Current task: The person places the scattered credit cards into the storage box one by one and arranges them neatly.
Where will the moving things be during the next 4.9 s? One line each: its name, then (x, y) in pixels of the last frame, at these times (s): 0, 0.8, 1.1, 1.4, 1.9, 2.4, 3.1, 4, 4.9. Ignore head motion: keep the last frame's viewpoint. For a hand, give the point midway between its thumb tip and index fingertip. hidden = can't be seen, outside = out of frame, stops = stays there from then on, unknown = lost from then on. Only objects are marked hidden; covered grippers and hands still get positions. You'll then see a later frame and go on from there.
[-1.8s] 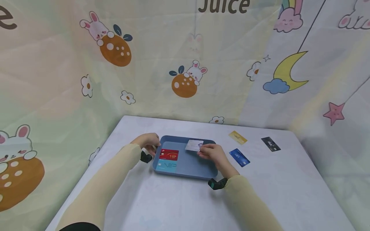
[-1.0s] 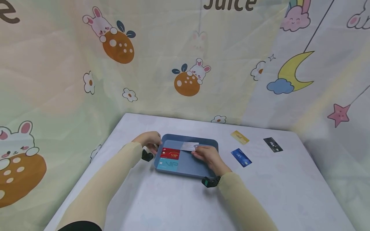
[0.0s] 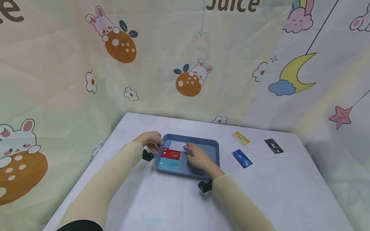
right hand: (186, 153) (179, 154) (175, 157) (172, 161) (173, 154) (180, 145) (218, 141) (244, 157) (249, 159)

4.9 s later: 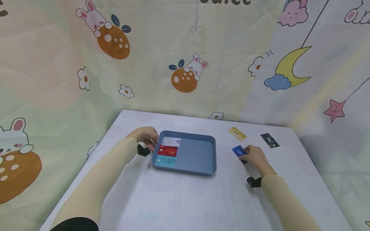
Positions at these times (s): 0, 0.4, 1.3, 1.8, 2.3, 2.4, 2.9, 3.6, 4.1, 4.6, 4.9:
dark blue VIP card: (241, 154) (240, 154) (233, 140) (227, 139) (218, 142) (217, 142) (212, 148) (208, 150) (207, 155) (205, 160) (205, 161)
right hand: (246, 154) (247, 152) (242, 139) (237, 138) (228, 141) (228, 141) (223, 144) (219, 147) (217, 150) (212, 154) (211, 156)

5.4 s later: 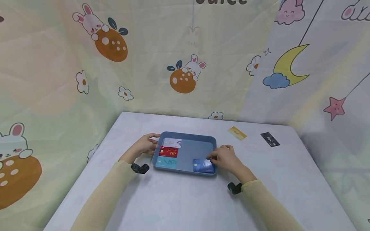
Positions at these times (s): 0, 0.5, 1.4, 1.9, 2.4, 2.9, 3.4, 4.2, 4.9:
gold VIP card: (238, 133) (238, 133) (238, 133) (238, 133) (238, 133) (238, 133) (238, 133) (237, 137) (240, 142)
right hand: (211, 161) (210, 164) (211, 164) (212, 164) (213, 153) (228, 146) (234, 145) (237, 147) (243, 145)

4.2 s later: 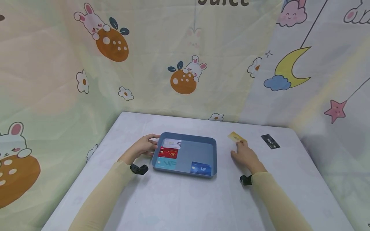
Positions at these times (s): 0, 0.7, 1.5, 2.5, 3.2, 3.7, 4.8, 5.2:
gold VIP card: (238, 139) (240, 144) (241, 152) (235, 151) (222, 147) (210, 146) (203, 155) (203, 156)
right hand: (237, 148) (243, 147) (244, 151) (245, 148) (231, 143) (219, 142) (212, 150) (211, 152)

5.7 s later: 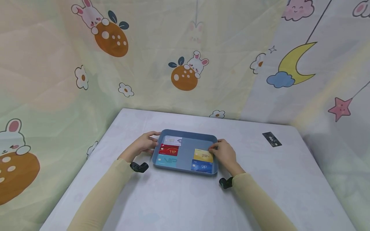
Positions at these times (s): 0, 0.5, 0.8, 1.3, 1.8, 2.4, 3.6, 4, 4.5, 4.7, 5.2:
black VIP card: (272, 139) (272, 139) (272, 139) (272, 139) (272, 139) (264, 145) (248, 149) (242, 142) (232, 137) (227, 137) (212, 143)
right hand: (212, 151) (218, 143) (230, 137) (259, 137) (273, 145) (268, 148) (261, 149) (256, 143) (245, 139) (239, 138) (223, 141)

